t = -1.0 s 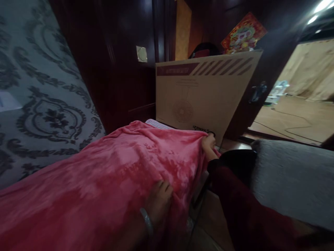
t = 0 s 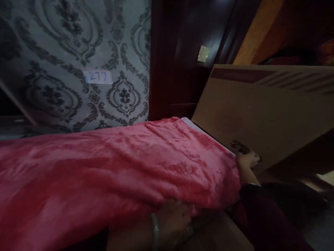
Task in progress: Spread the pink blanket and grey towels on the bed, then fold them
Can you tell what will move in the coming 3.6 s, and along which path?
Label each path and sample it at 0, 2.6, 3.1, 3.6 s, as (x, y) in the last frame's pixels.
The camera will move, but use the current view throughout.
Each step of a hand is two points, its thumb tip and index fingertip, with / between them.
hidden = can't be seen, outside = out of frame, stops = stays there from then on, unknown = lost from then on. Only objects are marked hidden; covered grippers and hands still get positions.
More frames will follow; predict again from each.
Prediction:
pink fleece blanket: (107, 174) (86, 210) (102, 179) (133, 159)
right hand: (239, 151)/(244, 148) outside (168, 181)/(162, 180) (211, 142)/(213, 138)

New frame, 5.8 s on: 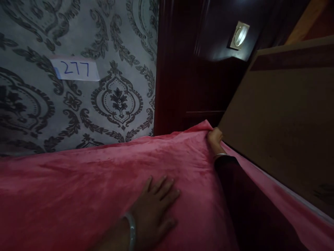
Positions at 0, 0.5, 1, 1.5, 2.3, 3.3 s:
pink fleece blanket: (120, 192) (121, 190) (121, 189) (122, 190) (135, 188) (148, 192)
left hand: (173, 220)/(179, 190) (173, 222)/(181, 192) (173, 222)/(181, 191) (175, 226)/(182, 192) (174, 212)/(179, 188) (175, 208)/(176, 181)
right hand: (211, 134)/(210, 134) (214, 132)/(214, 129) (208, 139)/(211, 141) (221, 141)/(218, 142) (237, 157)/(236, 159) (312, 201)/(320, 208)

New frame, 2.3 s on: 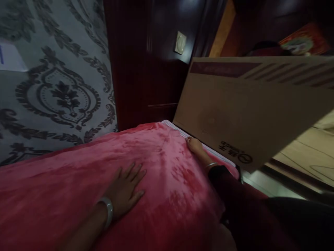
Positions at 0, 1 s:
pink fleece blanket: (104, 188) (120, 187)
right hand: (185, 139)/(186, 140) (218, 154)/(221, 156)

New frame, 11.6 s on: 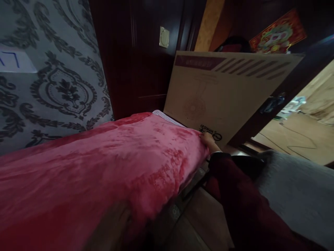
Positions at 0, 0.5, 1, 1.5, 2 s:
pink fleece blanket: (102, 178) (102, 174) (107, 164) (113, 160) (113, 163)
right hand: (198, 136)/(199, 136) (202, 140)/(205, 141) (182, 128)/(185, 131) (175, 126)/(171, 125) (151, 131)/(151, 126)

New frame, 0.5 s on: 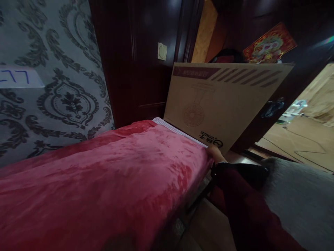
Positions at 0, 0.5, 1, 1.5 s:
pink fleece blanket: (102, 185) (108, 174) (113, 169) (114, 173)
right hand: (204, 148)/(207, 148) (183, 135)/(186, 138) (176, 133)/(172, 132) (152, 138)/(152, 133)

